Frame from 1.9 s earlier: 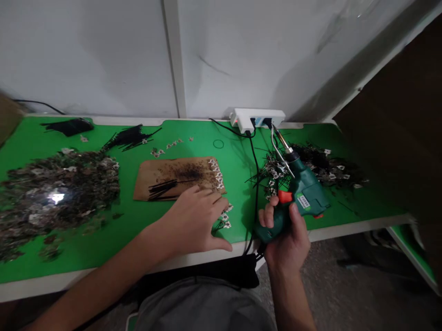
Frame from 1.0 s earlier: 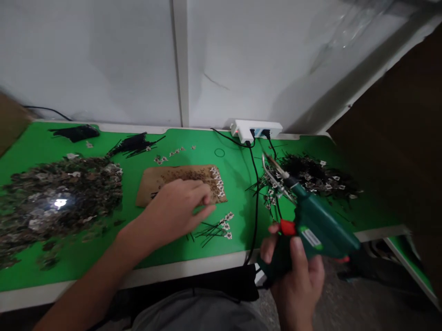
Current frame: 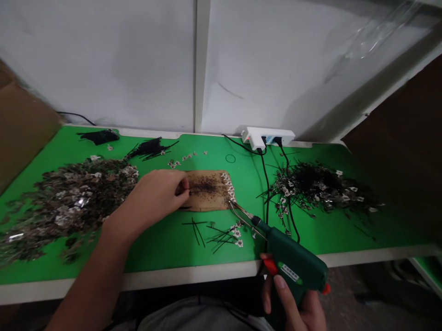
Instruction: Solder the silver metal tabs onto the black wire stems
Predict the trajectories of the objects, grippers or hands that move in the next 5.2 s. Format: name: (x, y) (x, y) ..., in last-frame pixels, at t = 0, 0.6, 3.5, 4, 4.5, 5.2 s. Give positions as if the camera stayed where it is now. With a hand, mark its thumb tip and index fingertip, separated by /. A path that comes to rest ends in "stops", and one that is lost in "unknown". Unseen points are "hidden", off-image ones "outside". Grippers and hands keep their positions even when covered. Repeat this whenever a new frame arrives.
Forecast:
green soldering gun: hidden (290, 260) hidden hidden hidden (287, 244)
silver metal tab: (232, 199) (232, 199) (232, 199) (231, 200) (234, 219) (234, 219)
black wire stem: hidden (226, 202) (225, 202) (225, 203) (223, 210) (219, 220)
left hand: (186, 188)/(183, 195) (221, 201)/(218, 206) (223, 202)/(219, 208) (222, 201)/(220, 208) (224, 217)/(220, 221) (187, 190)/(185, 196)

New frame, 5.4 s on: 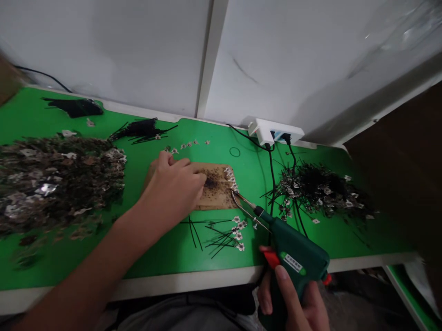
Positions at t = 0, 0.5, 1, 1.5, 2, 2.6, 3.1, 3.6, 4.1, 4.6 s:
silver metal tab: (234, 188) (234, 188) (234, 188) (234, 188) (234, 188) (234, 188) (234, 188) (236, 191) (234, 190) (236, 220)
left hand: (198, 183)/(195, 191) (217, 184)/(216, 190) (222, 187)/(218, 192) (222, 189)/(220, 194) (222, 190)/(220, 195) (222, 190)/(221, 195) (223, 189)/(220, 195) (222, 189)/(220, 194) (222, 190)/(221, 195) (223, 212)/(220, 217)
right hand: (282, 268)/(268, 258) (279, 266)/(265, 259) (279, 266)/(267, 269) (286, 270)/(269, 268) (280, 264)/(276, 283) (283, 261)/(266, 257) (278, 265)/(268, 273) (282, 269)/(265, 254) (282, 267)/(270, 258) (285, 257)/(281, 259)

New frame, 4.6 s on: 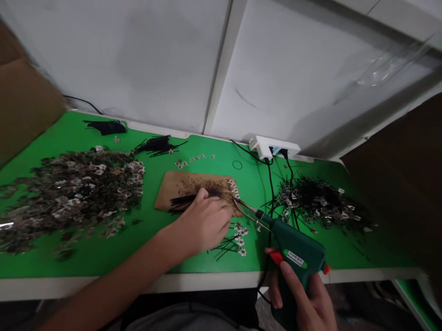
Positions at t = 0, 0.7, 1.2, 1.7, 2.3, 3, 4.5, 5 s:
left hand: (228, 219)/(224, 223) (196, 191)/(194, 198) (206, 188)/(203, 191) (209, 186)/(213, 183) (224, 195)/(237, 181) (220, 198)/(218, 204) (227, 200)/(225, 205) (226, 200)/(224, 205)
right hand: (282, 260)/(279, 264) (288, 264)/(280, 271) (279, 257)/(278, 269) (282, 256)/(276, 265) (280, 256)/(271, 261) (278, 255)/(276, 274) stops

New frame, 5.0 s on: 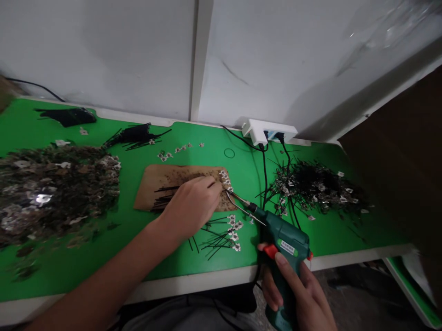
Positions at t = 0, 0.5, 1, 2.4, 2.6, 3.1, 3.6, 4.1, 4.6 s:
green soldering gun: (288, 242) (288, 241) (301, 251) (289, 227) (292, 228) (293, 230) (294, 230) (296, 224) (295, 224)
silver metal tab: (229, 188) (229, 188) (229, 189) (232, 220) stops
black wire stem: (224, 188) (224, 189) (224, 190) (215, 221) (215, 221) hidden hidden hidden hidden
left hand: (216, 192)/(215, 198) (215, 192)/(215, 198) (214, 192)/(215, 198) (189, 179)/(186, 184) (188, 182)/(183, 189) (199, 184)/(196, 194) (207, 187)/(209, 194) (215, 189)/(217, 194) (215, 189)/(217, 193)
right hand: (272, 249)/(271, 270) (271, 249)/(269, 268) (283, 257)/(274, 257) (275, 240)/(268, 236) (274, 239)/(268, 235) (276, 242)/(270, 240) (278, 242)/(269, 238) (283, 239)/(279, 244) (283, 236)/(278, 243)

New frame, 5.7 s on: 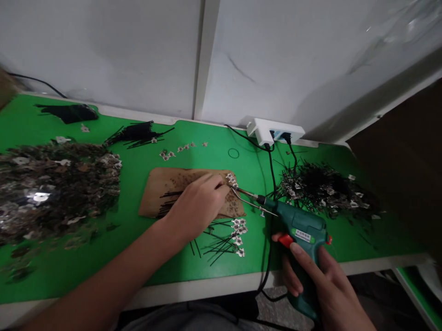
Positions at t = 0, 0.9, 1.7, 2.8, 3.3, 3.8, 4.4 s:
green soldering gun: (302, 228) (315, 242) (328, 245) hidden (380, 227) (385, 229) (378, 224)
silver metal tab: (233, 184) (234, 184) (242, 192) hidden hidden hidden hidden
left hand: (223, 192)/(225, 195) (224, 192)/(224, 197) (228, 195)/(228, 198) (176, 189)/(175, 194) unknown
right hand: (292, 239)/(291, 253) (297, 252)/(288, 254) (309, 255)/(295, 250) unknown

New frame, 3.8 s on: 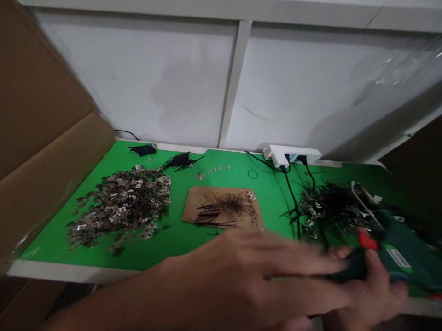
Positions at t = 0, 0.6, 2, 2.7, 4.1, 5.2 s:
green soldering gun: (401, 248) (387, 241) (322, 253) (316, 246) (315, 245) (327, 257)
left hand: (274, 271)/(278, 267) (207, 203)/(207, 207) (240, 199)/(240, 202) stops
right hand: (358, 246)/(373, 260) (346, 242)/(366, 250) (305, 263)/(301, 260) (301, 256)/(292, 254) (300, 254)/(294, 256) (306, 262)/(304, 266)

